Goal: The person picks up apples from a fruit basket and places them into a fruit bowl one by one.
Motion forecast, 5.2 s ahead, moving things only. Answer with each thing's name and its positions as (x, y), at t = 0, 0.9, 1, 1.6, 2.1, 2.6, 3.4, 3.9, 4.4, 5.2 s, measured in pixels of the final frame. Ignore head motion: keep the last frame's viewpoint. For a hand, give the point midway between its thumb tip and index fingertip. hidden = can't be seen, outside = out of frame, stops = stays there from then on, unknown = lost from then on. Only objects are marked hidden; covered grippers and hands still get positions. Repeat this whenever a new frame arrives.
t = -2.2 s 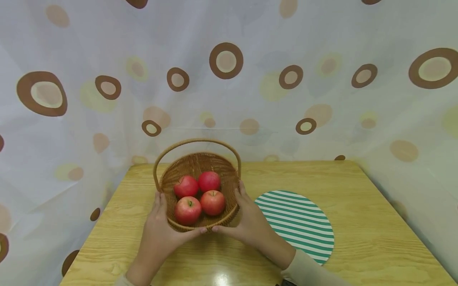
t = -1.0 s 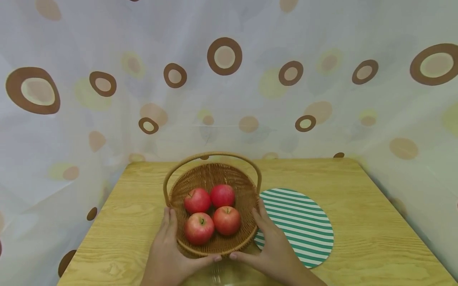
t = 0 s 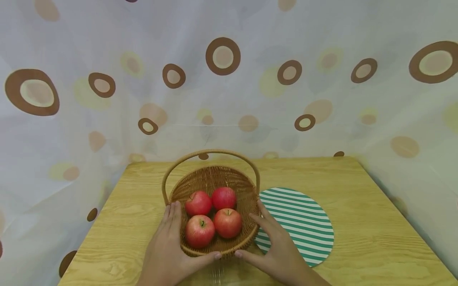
left hand: (204, 222) (208, 221) (209, 221) (208, 221) (206, 222) (200, 226) (195, 234) (196, 233) (197, 232) (196, 229)
right hand: (247, 228) (250, 226) (251, 224) (249, 222) (249, 224) (249, 224) (248, 221) (247, 217) (240, 214) (225, 214)

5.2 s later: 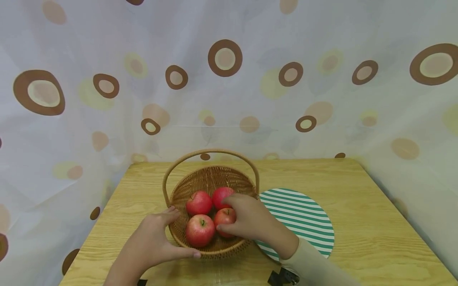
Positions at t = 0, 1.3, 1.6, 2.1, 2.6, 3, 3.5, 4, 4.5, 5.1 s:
red apple: (228, 222) (226, 224) (226, 224) (223, 220) (227, 212) (236, 203) (253, 199) (266, 196) (274, 193) (276, 194)
right hand: (226, 214) (228, 227) (229, 230) (223, 221) (226, 209) (235, 200) (252, 196) (266, 193) (273, 191) (275, 192)

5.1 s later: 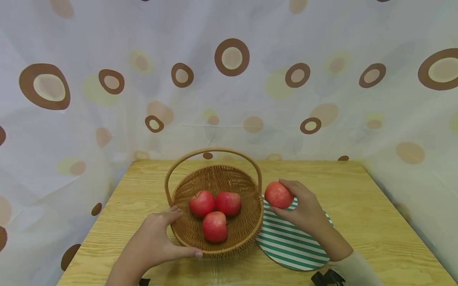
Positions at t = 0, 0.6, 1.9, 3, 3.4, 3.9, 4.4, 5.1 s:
red apple: (279, 195) (291, 198) (304, 201) (302, 203) stops
right hand: (277, 193) (288, 196) (301, 198) (293, 201) (287, 200) (279, 201) (273, 202) (259, 207)

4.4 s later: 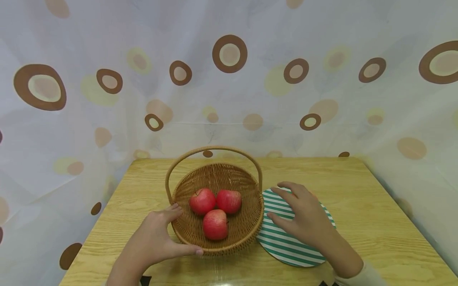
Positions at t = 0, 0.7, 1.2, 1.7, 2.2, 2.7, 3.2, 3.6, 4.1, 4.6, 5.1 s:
right hand: (273, 200) (260, 204) (255, 203) (247, 206) (241, 209) (236, 214) (232, 218) (229, 220) (227, 220) (224, 221) (219, 225)

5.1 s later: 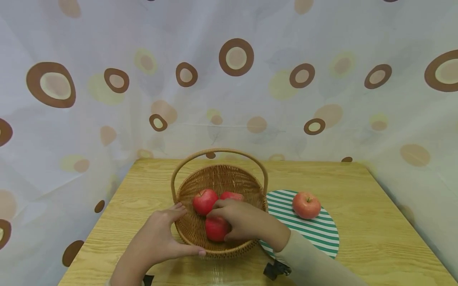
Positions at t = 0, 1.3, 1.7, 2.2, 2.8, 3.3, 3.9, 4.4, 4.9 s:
right hand: (221, 226) (222, 226) (222, 227) (222, 228) (220, 230) (220, 232) (216, 227) (217, 220) (222, 217)

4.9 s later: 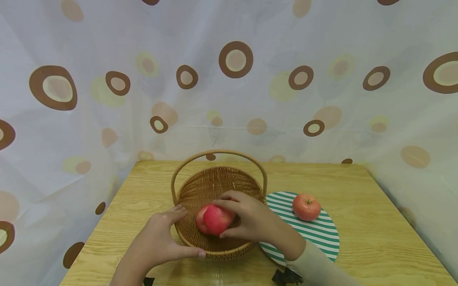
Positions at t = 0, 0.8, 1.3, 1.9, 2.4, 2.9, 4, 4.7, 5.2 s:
red apple: (218, 218) (230, 212) (239, 206) (252, 204) (265, 202) (274, 199) (285, 197) (284, 205) (283, 208)
right hand: (222, 218) (234, 213) (243, 207) (255, 204) (268, 202) (277, 201) (286, 196) (283, 202) (282, 206)

